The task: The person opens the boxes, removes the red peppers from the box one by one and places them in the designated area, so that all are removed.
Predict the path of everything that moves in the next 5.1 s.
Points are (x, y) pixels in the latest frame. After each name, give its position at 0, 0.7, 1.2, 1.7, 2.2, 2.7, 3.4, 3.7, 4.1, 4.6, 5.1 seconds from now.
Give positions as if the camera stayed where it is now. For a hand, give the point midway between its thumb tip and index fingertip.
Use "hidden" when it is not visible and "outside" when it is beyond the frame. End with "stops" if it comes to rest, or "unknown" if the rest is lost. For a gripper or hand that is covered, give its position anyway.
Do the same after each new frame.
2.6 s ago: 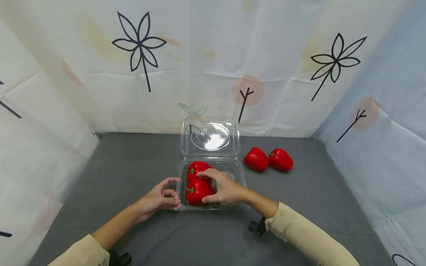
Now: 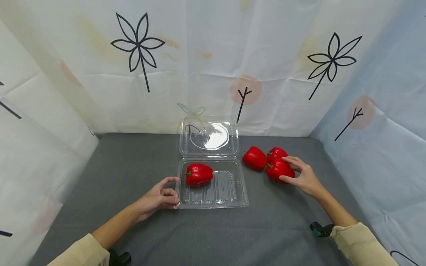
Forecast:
red bell pepper: (199, 175) (199, 175) (199, 175) (199, 175) (199, 175) (199, 175) (199, 175) (199, 175) (199, 175) (211, 174) (227, 172)
right hand: (281, 168) (281, 173) (280, 172) (264, 161) (225, 159) (204, 169) (198, 174) (198, 174) (199, 173) (212, 172) (229, 171)

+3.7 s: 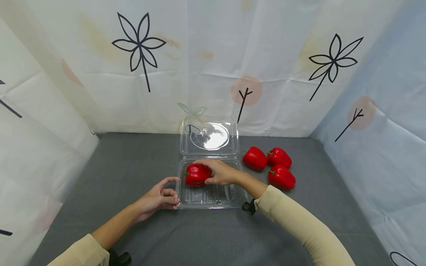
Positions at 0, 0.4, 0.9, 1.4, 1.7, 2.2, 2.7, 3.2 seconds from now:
red bell pepper: (199, 175) (199, 175) (211, 175) (228, 173) (238, 172) (251, 172) (261, 179) hidden
right hand: (198, 174) (199, 173) (212, 173) (229, 172) (240, 172) (256, 173) (266, 180) unknown

